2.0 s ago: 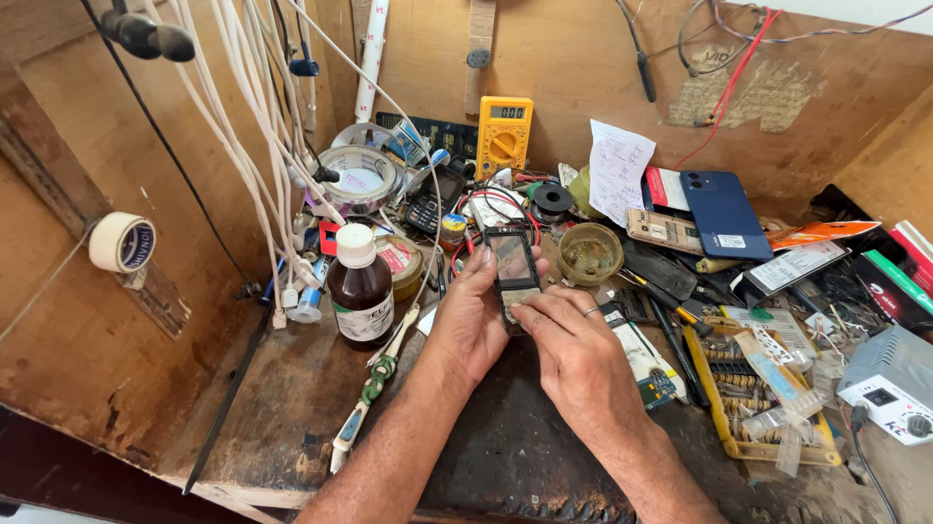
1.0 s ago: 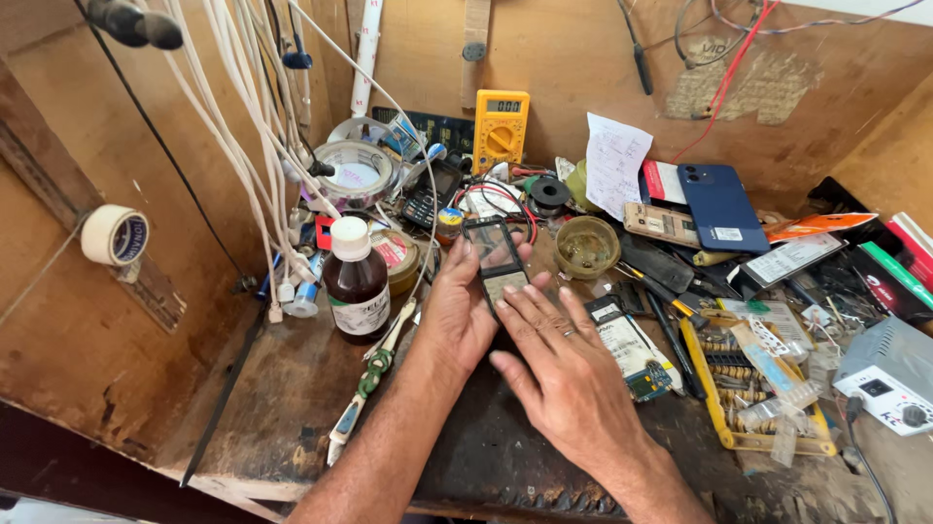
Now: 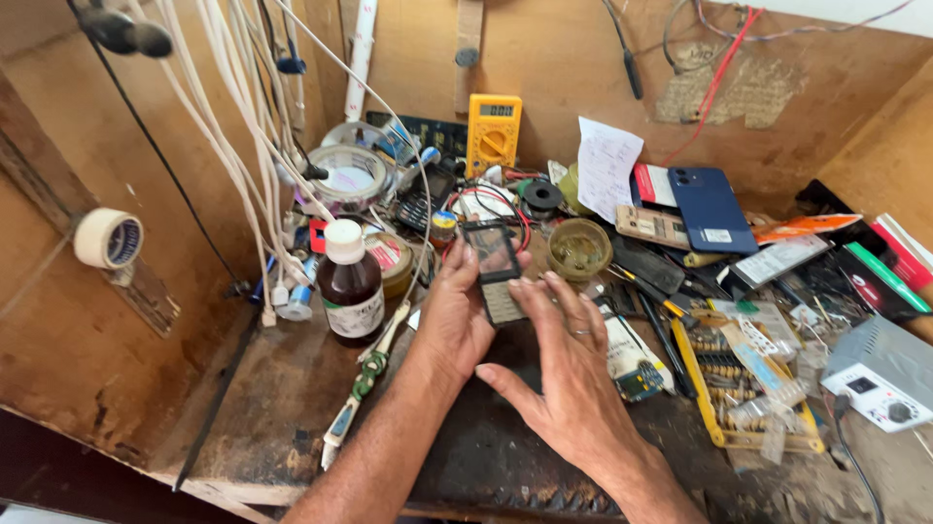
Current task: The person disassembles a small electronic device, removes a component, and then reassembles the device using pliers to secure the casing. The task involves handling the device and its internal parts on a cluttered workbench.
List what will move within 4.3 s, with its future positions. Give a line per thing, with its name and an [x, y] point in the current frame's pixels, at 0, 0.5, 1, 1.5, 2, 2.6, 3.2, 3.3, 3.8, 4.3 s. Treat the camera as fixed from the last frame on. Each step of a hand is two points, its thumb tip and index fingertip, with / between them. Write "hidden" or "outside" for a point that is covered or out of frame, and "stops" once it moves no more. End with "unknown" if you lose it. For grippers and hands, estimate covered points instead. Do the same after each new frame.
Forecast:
black phone front casing with keypad: [497, 274] [496, 272] [505, 278] [512, 283] [496, 280] [507, 286] [525, 296] [525, 296] [516, 304] [514, 310]
phone circuit board with white label: [625, 346] [600, 342] [604, 349] [589, 330] [572, 304] [577, 302] [562, 281] [558, 283] [534, 286] [527, 289]
small round black speaker: hidden [591, 396] [591, 396] [598, 395] [590, 390] [592, 389] [578, 366] [568, 357] [544, 357] [539, 358]
left hand: [466, 247]/[486, 228] [469, 245]/[486, 226] [481, 243]/[510, 240] [553, 295]/[540, 265] [538, 283]/[515, 264] [506, 245]/[522, 260] [492, 255]/[516, 237] [492, 262]/[508, 232] stops
right hand: [484, 371]/[522, 288] [599, 324]/[628, 312] [600, 332]/[608, 328] [585, 308]/[584, 301] [556, 333]/[590, 285] [567, 329]/[596, 293] [561, 302]/[569, 292] [546, 292]/[559, 287] [519, 294]/[545, 286] [506, 298]/[541, 279]

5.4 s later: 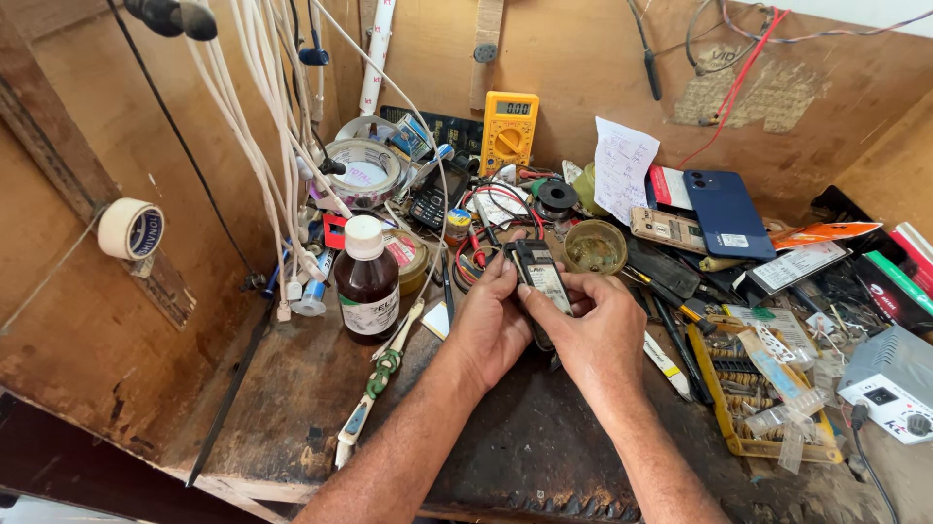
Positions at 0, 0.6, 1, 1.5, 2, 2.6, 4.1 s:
phone circuit board with white label: [545, 290] [542, 291] [539, 295] [539, 301] [539, 310] [554, 314] [552, 314]
left hand: [508, 261]/[524, 230] [502, 259]/[524, 232] [514, 251]/[525, 236] [519, 250]/[535, 252] [530, 257]/[541, 256] [546, 260]/[556, 253] [542, 261]/[549, 250]
right hand: [528, 295]/[560, 283] [518, 301]/[554, 282] [568, 281]/[580, 280] [572, 295]/[566, 299] [572, 302]/[567, 302] [574, 265]/[573, 254] [556, 268]/[563, 260]

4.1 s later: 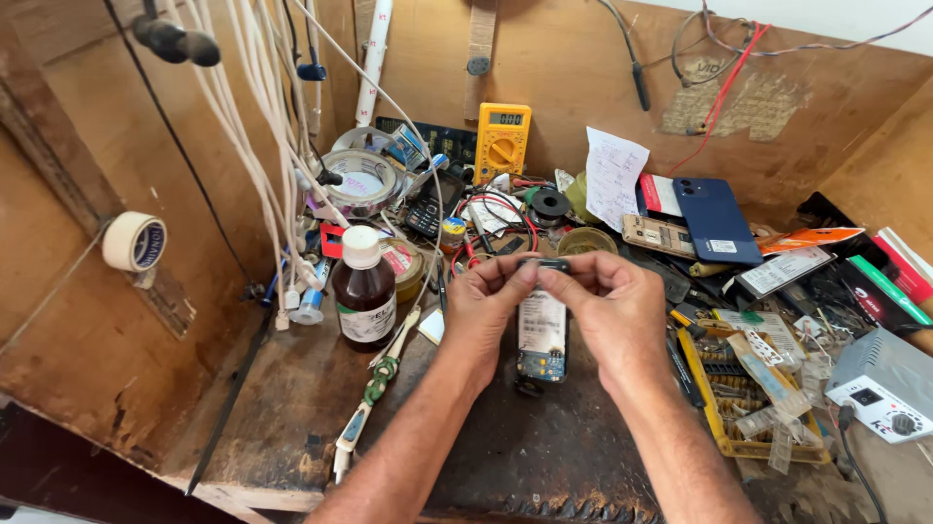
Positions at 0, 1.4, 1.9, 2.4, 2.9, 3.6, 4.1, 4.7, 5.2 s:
black phone front casing with keypad: [522, 329] [531, 293] [523, 288] [524, 288] [543, 318] [526, 296] [524, 300] [517, 298] [509, 342]
phone circuit board with white label: [542, 322] [552, 295] [540, 283] [543, 292] [547, 301] [526, 278] [524, 282] [516, 279] [508, 324]
small round black speaker: [529, 387] hidden hidden hidden hidden hidden hidden hidden [539, 344]
left hand: [531, 269]/[538, 259] [540, 298]/[535, 286] [524, 287]/[523, 274] [509, 272]/[517, 237] [544, 284]/[528, 275] [519, 266]/[515, 257] [515, 269]/[512, 258] [507, 263]/[502, 256] [501, 313]/[498, 296]
right hand: [544, 276]/[551, 268] [571, 311]/[569, 313] [570, 316]/[566, 304] [572, 335]/[575, 319] [600, 305]/[599, 293] [566, 340]/[578, 342] [521, 394]/[532, 389] [510, 389]/[527, 390] [581, 348]/[582, 323]

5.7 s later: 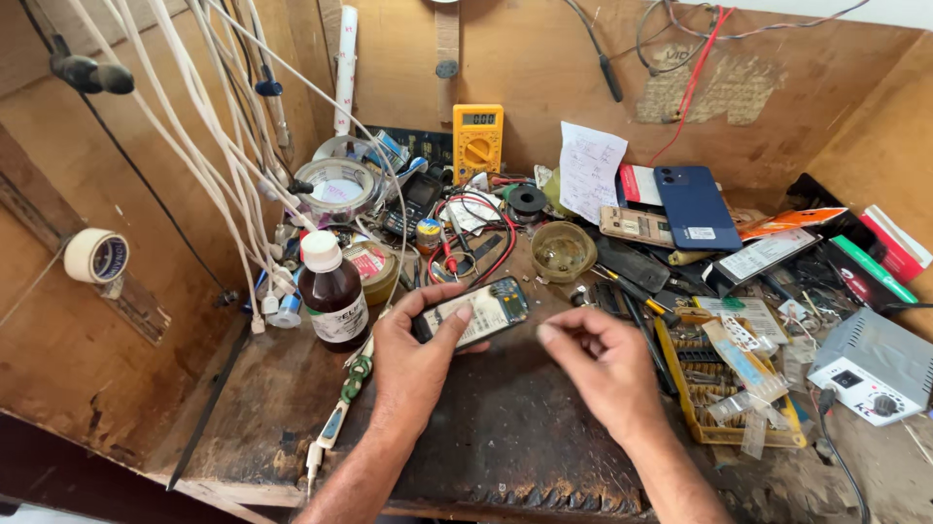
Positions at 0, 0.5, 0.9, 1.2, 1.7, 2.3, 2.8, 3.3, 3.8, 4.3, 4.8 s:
black phone front casing with keypad: [477, 335] [485, 345] [504, 360] [522, 360] [535, 356] [537, 358] hidden hidden hidden [523, 359] [521, 357]
phone circuit board with white label: [474, 316] [478, 327] [492, 344] [509, 348] [516, 332] [524, 331] [528, 329] [520, 346] [520, 346] [520, 346] [499, 350]
small round black speaker: [531, 329] [554, 321] [545, 325] [544, 327] hidden hidden hidden [542, 330] [536, 335] [533, 335] [529, 340]
left hand: [466, 308]/[465, 289] [476, 319]/[475, 301] [488, 337]/[480, 321] [498, 357]/[505, 322] [506, 378]/[528, 330] [499, 382]/[540, 320] [517, 376]/[542, 332] [525, 335]/[518, 296] [517, 339]/[518, 292] [505, 336]/[500, 294] [514, 364]/[505, 319]
right hand: [544, 340]/[544, 332] [560, 323]/[553, 309] [554, 330]/[549, 313] [551, 331]/[549, 319] [547, 333]/[546, 323] [549, 336]/[546, 324] [548, 336]/[547, 324] [553, 328]/[551, 316] [548, 333]/[547, 325] [540, 333]/[542, 325] [540, 348]/[539, 332]

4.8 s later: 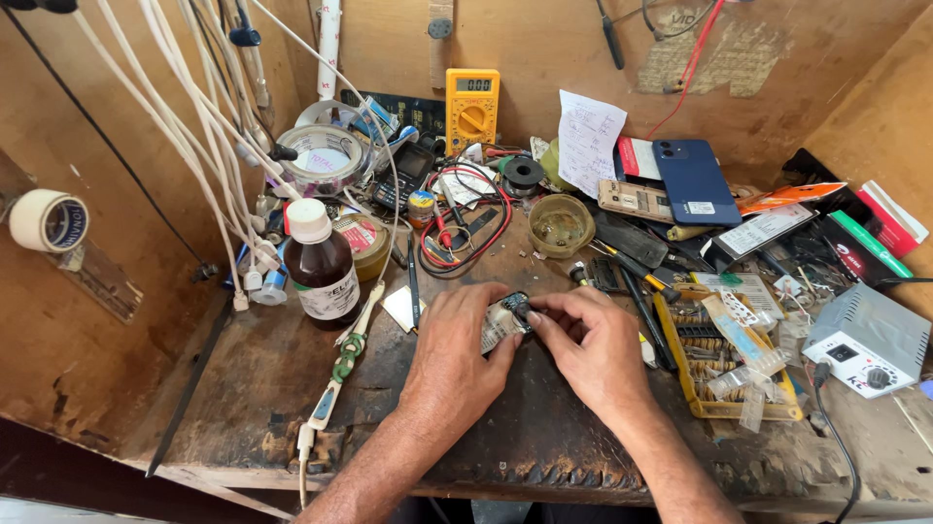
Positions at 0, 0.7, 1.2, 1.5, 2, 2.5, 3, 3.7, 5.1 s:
black phone front casing with keypad: [516, 332] [512, 333] [509, 335] [517, 337] [519, 336] [517, 335] [438, 321] [438, 320] [432, 274]
phone circuit board with white label: [499, 323] [497, 323] [496, 322] [497, 321] [500, 318] [500, 317] [451, 311] [449, 313] [468, 261]
small round black speaker: [525, 314] [525, 312] [528, 306] [545, 297] [527, 315] [527, 316] hidden hidden hidden
left hand: [510, 339]/[501, 293] [511, 338]/[498, 288] [514, 340]/[493, 282] [506, 345]/[494, 268] [497, 343]/[501, 267] [509, 341]/[507, 266] [536, 342]/[539, 272] [506, 333]/[490, 249] [477, 300]/[514, 220]
right hand: [535, 323]/[535, 306] [532, 321]/[543, 304] [533, 314]/[543, 305] [556, 291]/[545, 278] [536, 310]/[534, 305] [533, 312]/[535, 303] [535, 313]/[536, 307] [530, 313]/[538, 309] [533, 273]/[531, 255]

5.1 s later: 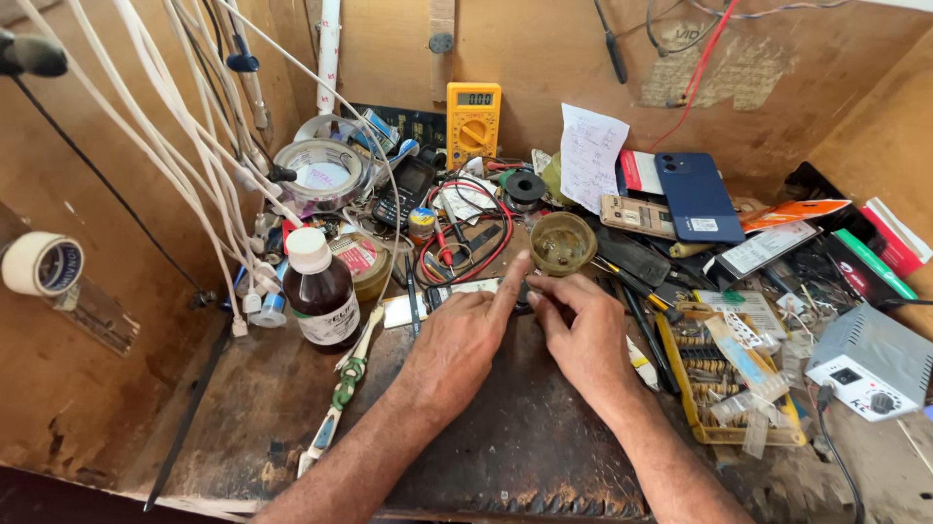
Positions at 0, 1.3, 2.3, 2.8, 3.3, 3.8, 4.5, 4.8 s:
black phone front casing with keypad: [433, 301] [513, 311] [514, 310] [514, 310] [514, 310] [504, 320] [504, 330] [501, 333]
phone circuit board with white label: [469, 291] [472, 292] [509, 297] [509, 297] [509, 297] [498, 306] [498, 315] [495, 319]
small black plastic cover: hidden [620, 300] [612, 305] [590, 312] [566, 320] [560, 336] [570, 332] [541, 315]
left hand: [479, 327]/[516, 248] [493, 321]/[505, 253] [506, 304]/[513, 250] [501, 305]/[511, 256] [483, 292]/[483, 238] [508, 331]/[497, 255] [504, 337]/[505, 262] [499, 341]/[503, 261]
right hand: [536, 299]/[533, 280] [604, 291]/[617, 281] [594, 297]/[609, 292] [624, 284]/[626, 274] [577, 322]/[581, 295] [557, 357]/[561, 309] [553, 358]/[582, 325] [536, 343]/[557, 301]

